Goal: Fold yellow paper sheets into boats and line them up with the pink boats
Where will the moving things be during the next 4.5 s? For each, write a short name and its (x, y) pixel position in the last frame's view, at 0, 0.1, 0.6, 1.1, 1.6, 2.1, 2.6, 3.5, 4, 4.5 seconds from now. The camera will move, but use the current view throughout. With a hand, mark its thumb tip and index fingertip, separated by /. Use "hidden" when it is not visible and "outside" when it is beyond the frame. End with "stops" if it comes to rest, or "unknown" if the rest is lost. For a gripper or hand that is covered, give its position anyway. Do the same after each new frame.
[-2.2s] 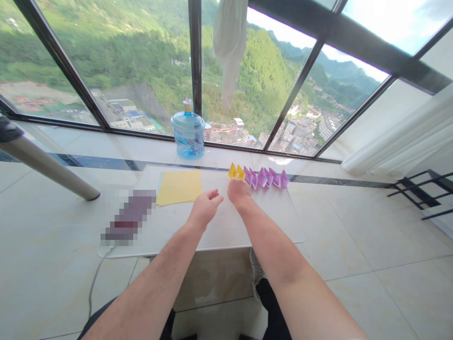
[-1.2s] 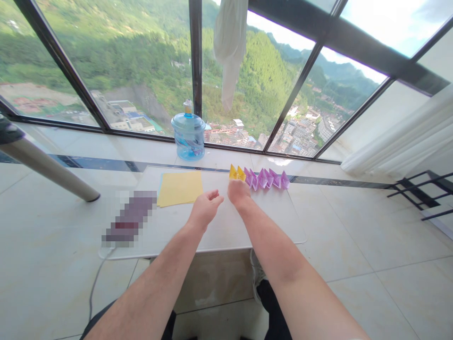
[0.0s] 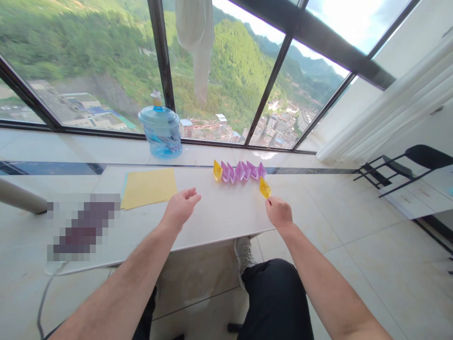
yellow paper sheet: (149, 188) (149, 188) (149, 188) (149, 188) (149, 188) (149, 188) (149, 188) (151, 189) (150, 183) (193, 188)
left hand: (202, 197)/(198, 189) (202, 197)/(197, 189) (202, 196)/(196, 188) (202, 197)/(197, 189) (201, 197)/(196, 189) (201, 196)/(196, 188) (200, 197)/(197, 189) (163, 204)/(159, 205) (158, 205)/(158, 199) (175, 184)/(175, 186)
right hand: (270, 201)/(269, 205) (273, 203)/(272, 207) (274, 197)/(272, 201) (274, 197)/(273, 201) (273, 199)/(273, 199) (273, 197)/(273, 199) (260, 195)/(262, 199) (167, 200)/(168, 198) (157, 189)/(167, 177) (207, 185)/(207, 183)

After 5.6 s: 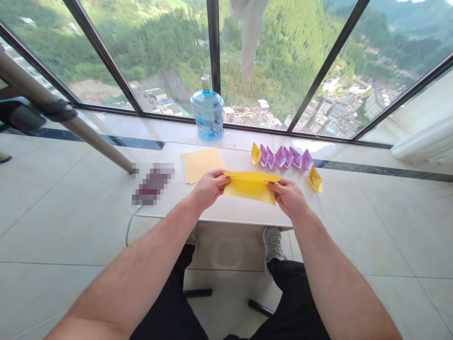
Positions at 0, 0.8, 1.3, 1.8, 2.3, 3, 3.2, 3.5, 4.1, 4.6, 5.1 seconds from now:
yellow paper sheet: (251, 186) (250, 176) (249, 179) (249, 179) (249, 179) (249, 179) (248, 179) (247, 179) (248, 210) (246, 208) (247, 206)
left hand: (233, 179)/(234, 176) (234, 174)/(230, 174) (236, 172)/(231, 177) (235, 173)/(232, 177) (235, 172)/(233, 177) (235, 171)/(232, 177) (234, 171)/(232, 177) (233, 171)/(230, 177) (247, 188)/(240, 192) (243, 178)/(240, 180) (249, 182)/(246, 186)
right hand: (267, 185)/(265, 179) (264, 189)/(263, 176) (262, 180)/(262, 183) (263, 179)/(262, 183) (263, 178)/(262, 184) (263, 178)/(262, 185) (264, 178)/(262, 185) (264, 178)/(263, 185) (251, 184)/(252, 189) (253, 180)/(254, 187) (255, 180)/(255, 188)

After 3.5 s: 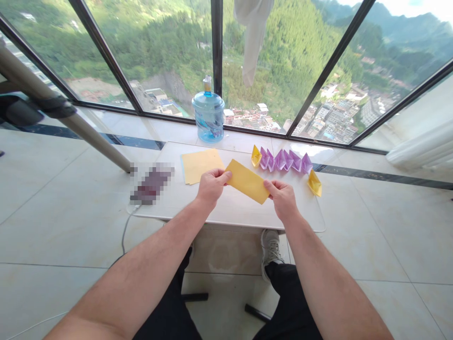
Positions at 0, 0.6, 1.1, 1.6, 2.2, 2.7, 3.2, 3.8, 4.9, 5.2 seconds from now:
yellow paper sheet: (248, 181) (249, 212) (246, 210) (246, 208) (239, 212) (239, 216) (256, 196) (245, 215) (242, 196) (240, 202)
left hand: (234, 172)/(231, 178) (248, 190)/(241, 194) (244, 180)/(241, 182) (249, 184)/(246, 188) (251, 191)/(245, 198) (253, 195)/(246, 202) (241, 190)/(237, 195) (254, 201)/(250, 204) (235, 192)/(233, 189) (241, 194)/(239, 194)
right hand: (265, 180)/(263, 188) (252, 186)/(253, 191) (254, 183)/(255, 189) (256, 182)/(256, 190) (251, 187)/(252, 191) (249, 191)/(249, 195) (271, 178)/(271, 183) (253, 189)/(254, 192) (255, 192)/(256, 193) (250, 188)/(252, 186)

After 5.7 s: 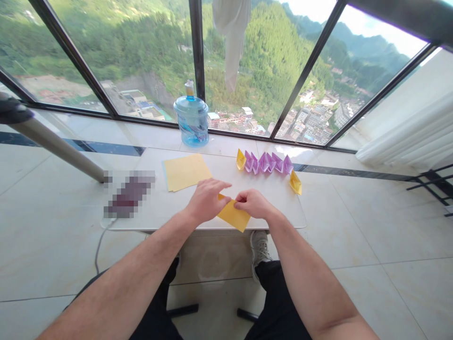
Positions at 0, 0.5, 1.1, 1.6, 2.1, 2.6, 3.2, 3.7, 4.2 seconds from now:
yellow paper sheet: (231, 212) (228, 201) (230, 202) (229, 201) (229, 201) (230, 202) (232, 198) (229, 200) (228, 200)
left hand: (228, 196)/(232, 187) (220, 198)/(225, 191) (225, 204)/(228, 199) (225, 204)/(227, 198) (226, 203)/(230, 196) (226, 204)/(231, 193) (226, 203)/(228, 195) (225, 203)/(227, 196) (224, 204)/(231, 197)
right hand: (236, 205)/(237, 207) (236, 194)/(237, 195) (235, 196)/(230, 193) (237, 199)/(228, 198) (235, 203)/(226, 199) (234, 201)/(227, 197) (238, 191)/(236, 193) (237, 199)/(230, 199) (236, 200)/(229, 199)

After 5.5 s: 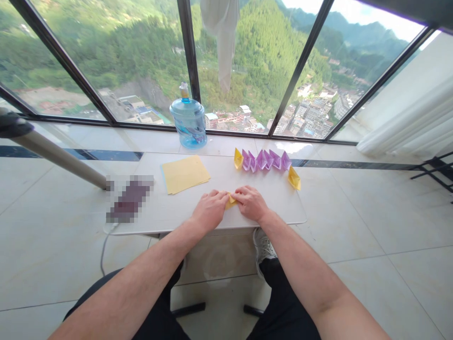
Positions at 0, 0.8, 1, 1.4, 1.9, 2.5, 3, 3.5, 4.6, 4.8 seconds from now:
left hand: (225, 203)/(231, 199) (225, 206)/(233, 198) (224, 206)/(232, 199) (225, 207)/(234, 199) (229, 207)/(235, 198) (230, 210)/(235, 195) (230, 208)/(232, 199) (222, 217)/(224, 213) (221, 231)/(231, 224) (222, 231)/(232, 223)
right hand: (237, 199)/(229, 197) (245, 201)/(240, 198) (246, 200)/(241, 197) (247, 202)/(242, 198) (238, 203)/(232, 198) (238, 205)/(233, 195) (244, 209)/(237, 192) (239, 234)/(232, 225) (242, 219)/(239, 222) (242, 213)/(240, 216)

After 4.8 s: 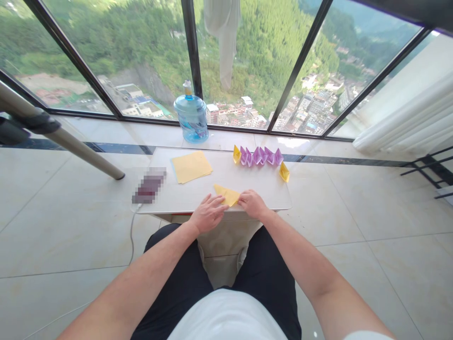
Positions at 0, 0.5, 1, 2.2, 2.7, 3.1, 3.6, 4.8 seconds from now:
right hand: (238, 201)/(236, 203) (235, 197)/(236, 197) (236, 198)/(237, 194) (235, 198)/(237, 194) (235, 197)/(243, 192) (241, 195)/(247, 194) (238, 206)/(232, 200) (236, 212)/(229, 204)

